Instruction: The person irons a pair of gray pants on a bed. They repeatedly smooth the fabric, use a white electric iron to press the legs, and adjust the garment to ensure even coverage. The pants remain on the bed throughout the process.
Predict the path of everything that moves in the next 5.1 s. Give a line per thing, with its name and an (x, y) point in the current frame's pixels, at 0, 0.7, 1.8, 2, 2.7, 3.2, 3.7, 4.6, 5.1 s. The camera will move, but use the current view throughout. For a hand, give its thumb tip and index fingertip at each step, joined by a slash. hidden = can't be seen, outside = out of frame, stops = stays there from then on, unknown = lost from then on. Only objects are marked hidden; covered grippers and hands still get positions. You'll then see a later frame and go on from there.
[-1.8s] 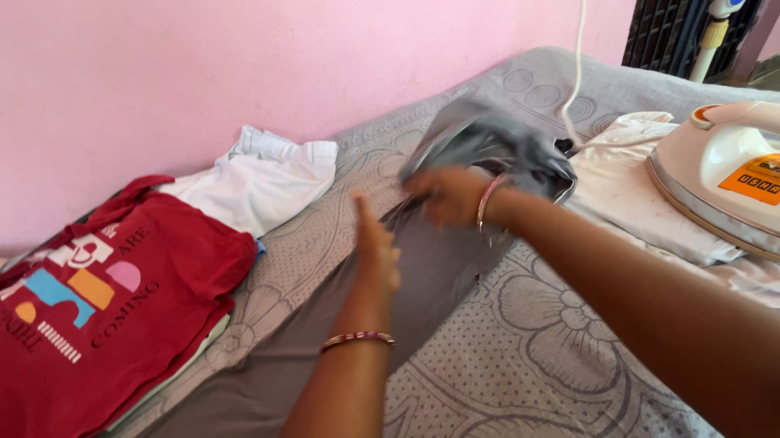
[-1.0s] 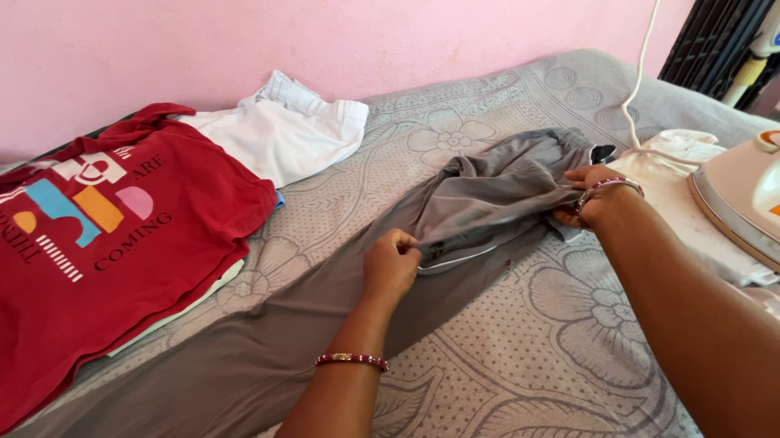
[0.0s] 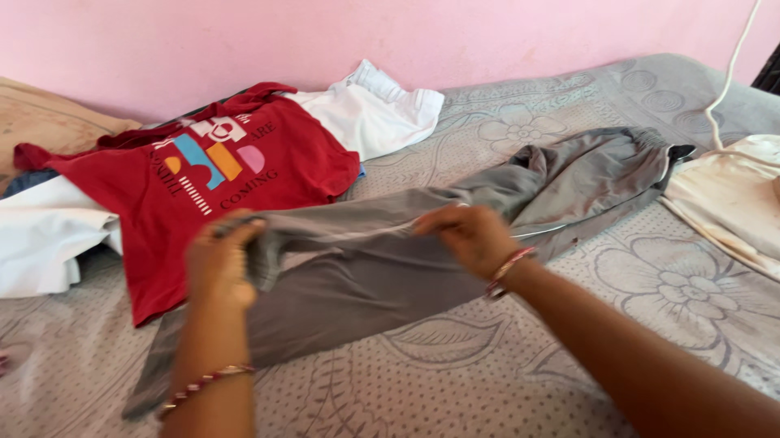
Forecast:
gray pants: (420, 253) (439, 246) (429, 256) (424, 250) (426, 254) (429, 247) (434, 254) (426, 253) (426, 253)
left hand: (261, 228)/(249, 217) (190, 277)/(182, 289) (213, 291)/(176, 273) (375, 302)/(366, 271) (378, 290)/(360, 263) (400, 287)/(391, 260) (400, 271)/(360, 248) (735, 283)/(715, 209) (666, 274)/(635, 206)
right hand: (442, 238)/(422, 235) (493, 247)/(484, 240) (470, 238)/(475, 238) (403, 285)/(398, 274) (453, 270)/(452, 250) (407, 259)/(406, 232) (546, 235)/(560, 214) outside outside

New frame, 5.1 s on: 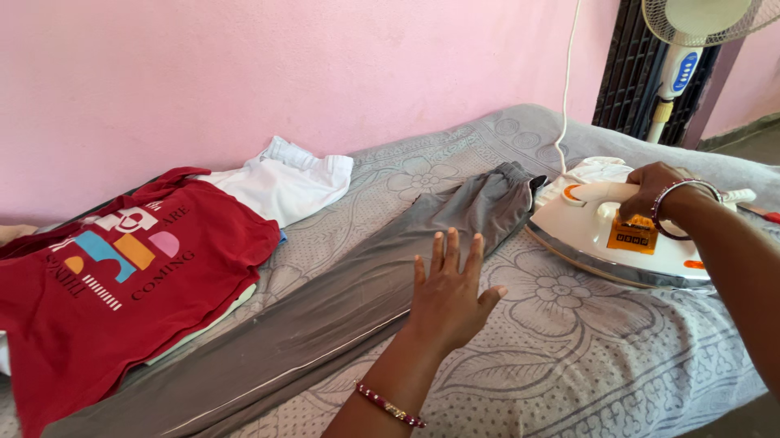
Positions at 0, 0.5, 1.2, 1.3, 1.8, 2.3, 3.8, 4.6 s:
white electric iron: (624, 234) (437, 281) (148, 389) (120, 402) (82, 421) (346, 304) (461, 215) (469, 243)
left hand: (504, 286)/(475, 234) (274, 388)/(239, 366) outside outside outside (208, 330)/(186, 312) (413, 291)/(377, 268) (397, 282)/(375, 265)
right hand: (619, 219)/(625, 203) (436, 262)/(439, 241) (145, 375)/(154, 345) (115, 389)/(125, 356) (91, 404)/(91, 386) (346, 282)/(346, 262) (461, 165)/(460, 171) (455, 202)/(455, 216)

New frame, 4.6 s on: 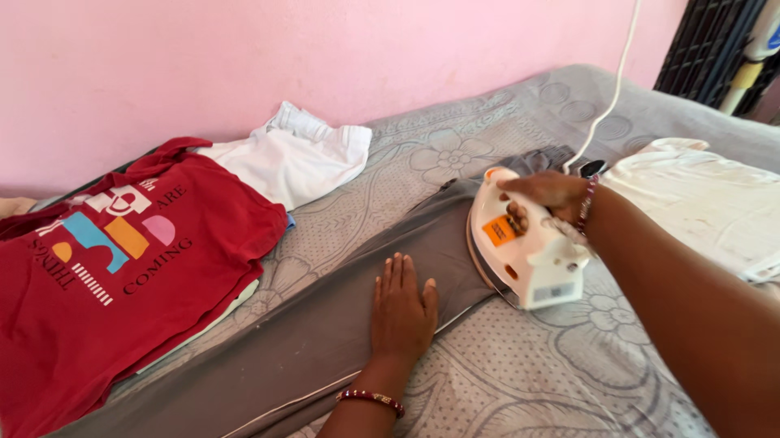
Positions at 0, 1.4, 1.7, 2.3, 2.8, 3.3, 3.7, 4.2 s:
white electric iron: (522, 241) (769, 204) (741, 200) (722, 207) (722, 207) hidden hidden hidden
left hand: (431, 282)/(405, 258) (469, 307)/(435, 276) (473, 312)/(436, 277) (409, 333)/(365, 298) (355, 347)/(303, 327) unknown
right hand: (504, 187)/(501, 202) (741, 147)/(777, 160) (705, 156)/(755, 131) (437, 318)/(447, 268) (379, 333)/(384, 284) (363, 340)/(368, 292) unknown

